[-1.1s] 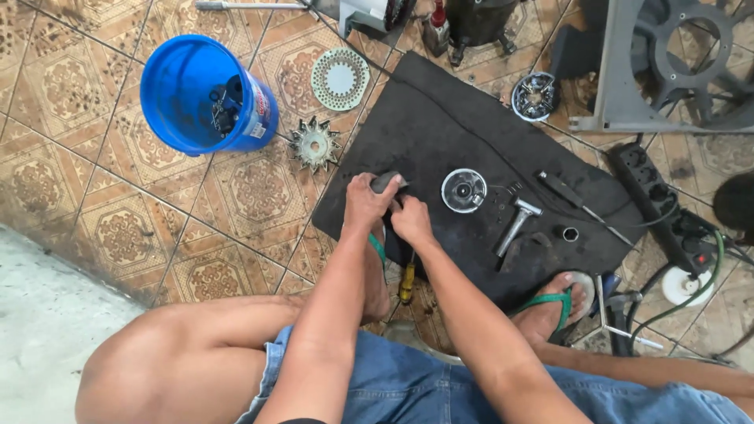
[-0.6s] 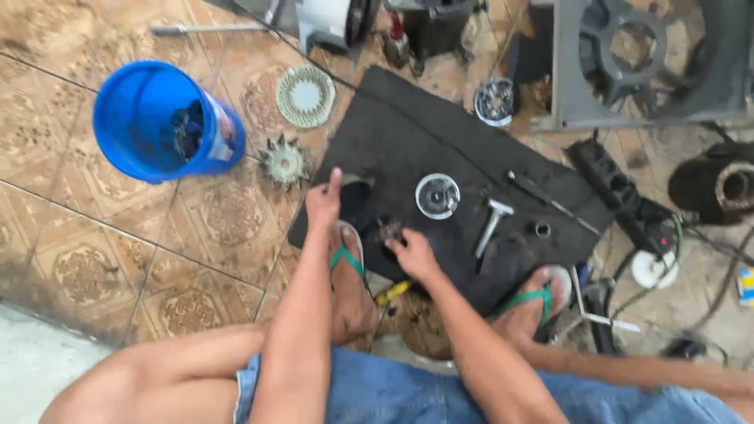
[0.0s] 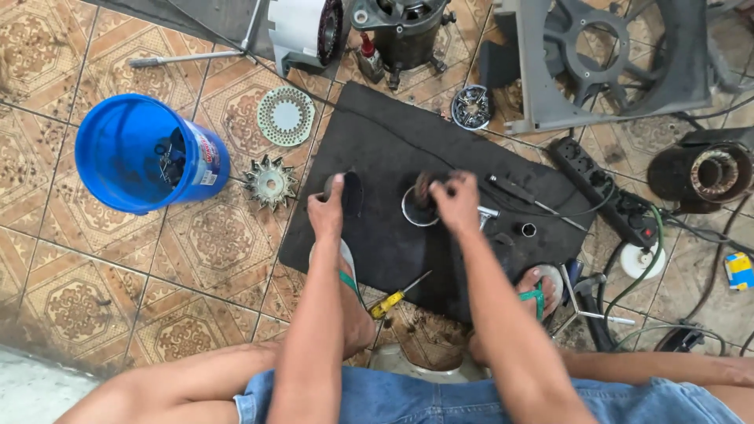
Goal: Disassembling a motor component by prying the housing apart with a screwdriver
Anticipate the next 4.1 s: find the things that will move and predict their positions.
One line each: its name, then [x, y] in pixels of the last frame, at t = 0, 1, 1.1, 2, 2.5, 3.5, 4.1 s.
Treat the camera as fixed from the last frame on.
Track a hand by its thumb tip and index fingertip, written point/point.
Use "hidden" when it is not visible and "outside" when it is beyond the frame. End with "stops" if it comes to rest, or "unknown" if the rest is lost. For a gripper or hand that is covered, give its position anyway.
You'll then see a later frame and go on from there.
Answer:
dark cylindrical motor housing: [349, 193] [342, 189] [339, 189] [287, 188] outside [252, 174] [219, 175]
copper-wound motor rotor: [426, 191] [440, 126] [441, 128] [320, 114] outside [256, 230] [233, 223]
round motor end cap with brushes: [471, 107] [465, 103] [463, 105] [297, 18] hidden [202, 174] [163, 179]
round silver-rimmed motor cover: [418, 208] [418, 208] [418, 208] [418, 208] [418, 208] [424, 200] [426, 163]
left hand: [340, 177]/[325, 194] [354, 178]/[332, 195] [349, 178]/[330, 195] [237, 175]/[280, 201] outside/[9, 228] [191, 187]/[251, 171] [165, 199]/[216, 177]
right hand: [432, 186]/[442, 193] [446, 126]/[461, 126] [446, 128]/[460, 128] [328, 106]/[363, 106] outside/[5, 377] [431, 231]/[442, 187] [421, 192]/[455, 141]

